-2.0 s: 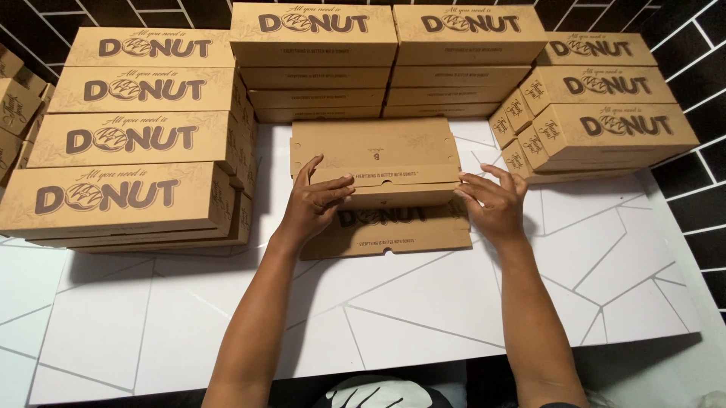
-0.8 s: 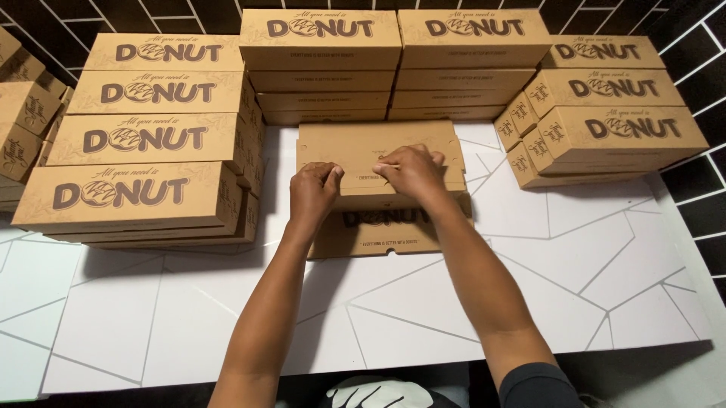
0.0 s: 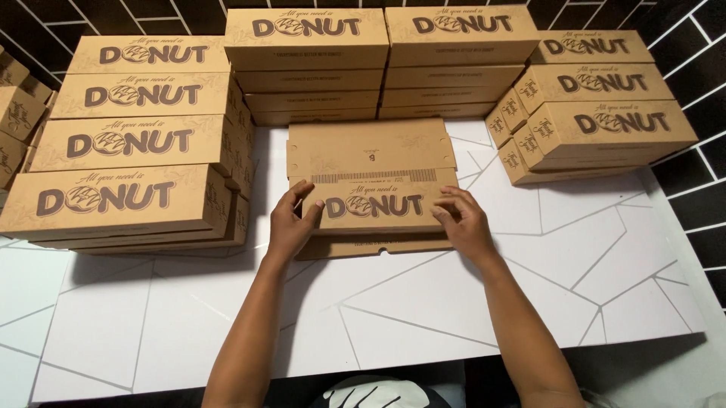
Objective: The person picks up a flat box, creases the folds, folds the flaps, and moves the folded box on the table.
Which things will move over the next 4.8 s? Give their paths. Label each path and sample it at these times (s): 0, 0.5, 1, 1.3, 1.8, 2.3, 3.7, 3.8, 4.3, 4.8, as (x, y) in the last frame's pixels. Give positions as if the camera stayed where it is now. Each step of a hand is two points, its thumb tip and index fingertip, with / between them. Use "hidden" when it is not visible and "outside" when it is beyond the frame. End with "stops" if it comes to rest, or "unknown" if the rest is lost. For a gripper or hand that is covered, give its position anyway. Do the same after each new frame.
brown cardboard donut box: (377, 204) (381, 195) (382, 193) (385, 191) stops
left hand: (320, 204)/(313, 186) (335, 180)/(332, 176) (344, 200)/(345, 197) (343, 198)/(343, 195) (338, 199)/(343, 196) (325, 169)/(328, 169) (325, 174)/(327, 179) stops
right hand: (434, 212)/(435, 205) (427, 186)/(433, 171) (374, 201)/(378, 200) (368, 198)/(370, 197) (447, 198)/(450, 198) (451, 187)/(454, 184) (339, 176)/(336, 174) (345, 177)/(341, 175) (436, 174)/(436, 171) (445, 180)/(447, 171)

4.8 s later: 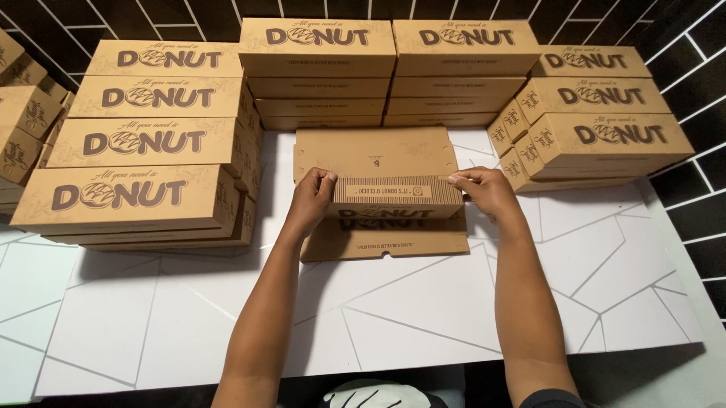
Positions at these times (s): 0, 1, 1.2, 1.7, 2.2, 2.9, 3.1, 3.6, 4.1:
left hand: (330, 173)/(334, 180) (320, 169)/(329, 170) (321, 170)/(332, 173) (321, 173)/(335, 177) (340, 190)/(326, 168) (338, 193)/(329, 168) (343, 192)/(346, 182) (354, 220)/(352, 193) (350, 222)/(334, 180)
right hand: (451, 184)/(453, 176) (353, 177)/(353, 174) (390, 182)/(386, 168) (435, 216)/(468, 169) (438, 198)/(461, 178) (436, 200)/(455, 187) (435, 198)/(441, 182) (392, 218)/(393, 201) (443, 222)/(444, 191)

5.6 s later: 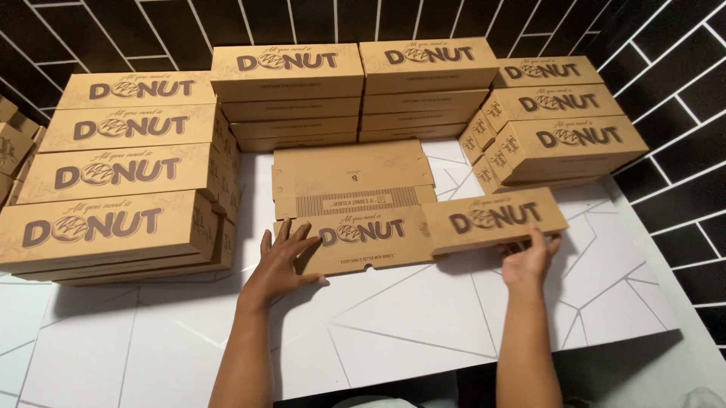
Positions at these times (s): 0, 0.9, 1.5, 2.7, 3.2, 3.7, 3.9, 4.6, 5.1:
brown cardboard donut box: (495, 220) (563, 199) (557, 209) stops
flat brown cardboard donut box: (356, 204) (356, 204) (362, 200) (360, 193) (358, 193) (358, 172) (363, 178) (362, 215) (361, 229)
left hand: (332, 283)/(322, 238) (328, 273)/(326, 242) (319, 257)/(319, 250) (291, 226)/(290, 209) (288, 206)/(290, 196) (279, 169)/(271, 155) (271, 165)/(266, 154) (286, 205)/(267, 232) (306, 238)/(288, 223)
right hand: (533, 220)/(561, 229) (590, 202)/(603, 205) (483, 241)/(492, 231) (429, 218)/(432, 198) (423, 205)/(424, 189) (429, 176)/(432, 161) (443, 164)/(450, 149) (442, 235)/(464, 182) (443, 237)/(446, 220)

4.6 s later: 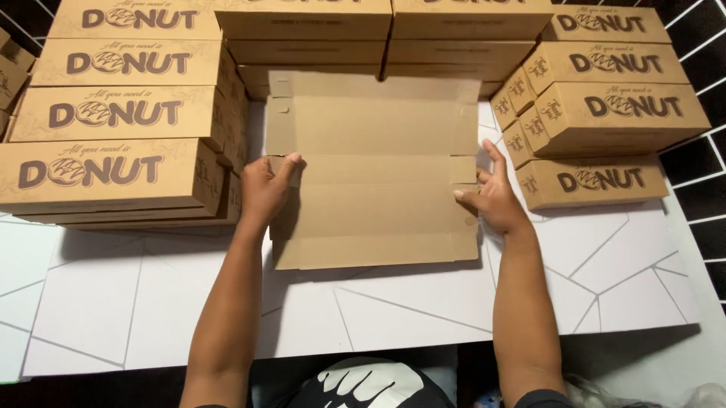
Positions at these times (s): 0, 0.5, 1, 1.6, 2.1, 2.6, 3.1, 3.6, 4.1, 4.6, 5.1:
left hand: (294, 156)/(274, 184) (314, 193)/(295, 176) (338, 262)/(340, 250) (324, 225)/(332, 218) (315, 219)/(319, 204) (316, 225)/(333, 209) (364, 244)/(371, 225) (368, 241)/(372, 227) (383, 240)/(380, 222) (355, 240)/(351, 223) (333, 242)/(332, 226)
right hand: (457, 200)/(487, 145) (457, 203)/(462, 185) (457, 202)/(460, 193) (439, 223)/(438, 214) (443, 218)/(445, 208) (442, 209)/(443, 204) (386, 242)/(388, 222) (391, 241)/(393, 223) (422, 236)/(424, 220) (384, 238)/(385, 221) (433, 236)/(433, 223)

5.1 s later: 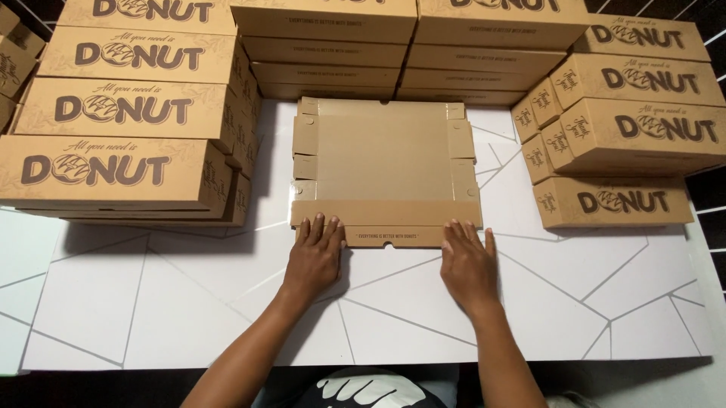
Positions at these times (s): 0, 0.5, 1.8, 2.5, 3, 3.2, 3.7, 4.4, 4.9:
left hand: (342, 241)/(341, 224) (339, 239)/(340, 225) (339, 242)/(342, 227) (342, 241)/(344, 226) (349, 243)/(352, 229) (353, 243)/(356, 228) (339, 242)/(341, 228) (350, 239)/(351, 227) (350, 241)/(353, 226)
right hand: (446, 242)/(446, 228) (450, 239)/(445, 228) (448, 240)/(444, 229) (439, 240)/(436, 228) (438, 243)/(436, 231) (428, 243)/(425, 231) (450, 240)/(445, 229) (433, 241)/(432, 227) (436, 239)/(433, 227)

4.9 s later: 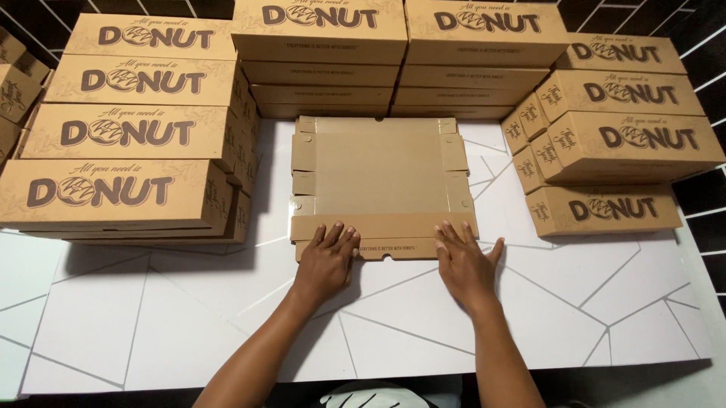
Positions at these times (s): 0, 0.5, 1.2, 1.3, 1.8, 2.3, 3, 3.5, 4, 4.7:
flat brown cardboard donut box: (381, 178) (382, 177) (388, 197) (389, 197) (396, 190) (392, 185) stops
left hand: (355, 249)/(358, 235) (362, 245)/(366, 232) (309, 268)/(314, 260) (308, 263)/(310, 259) (310, 192)/(305, 193) (331, 189)/(314, 166) (374, 241)/(377, 224) (392, 242)/(391, 223) stops
right hand: (440, 245)/(436, 234) (435, 240)/(430, 228) (477, 260)/(475, 256) (483, 253)/(482, 245) (478, 200)/(497, 176) (457, 191)/(465, 174) (398, 239)/(395, 224) (398, 240)/(394, 225) (410, 240)/(404, 225) (400, 236)/(394, 226)

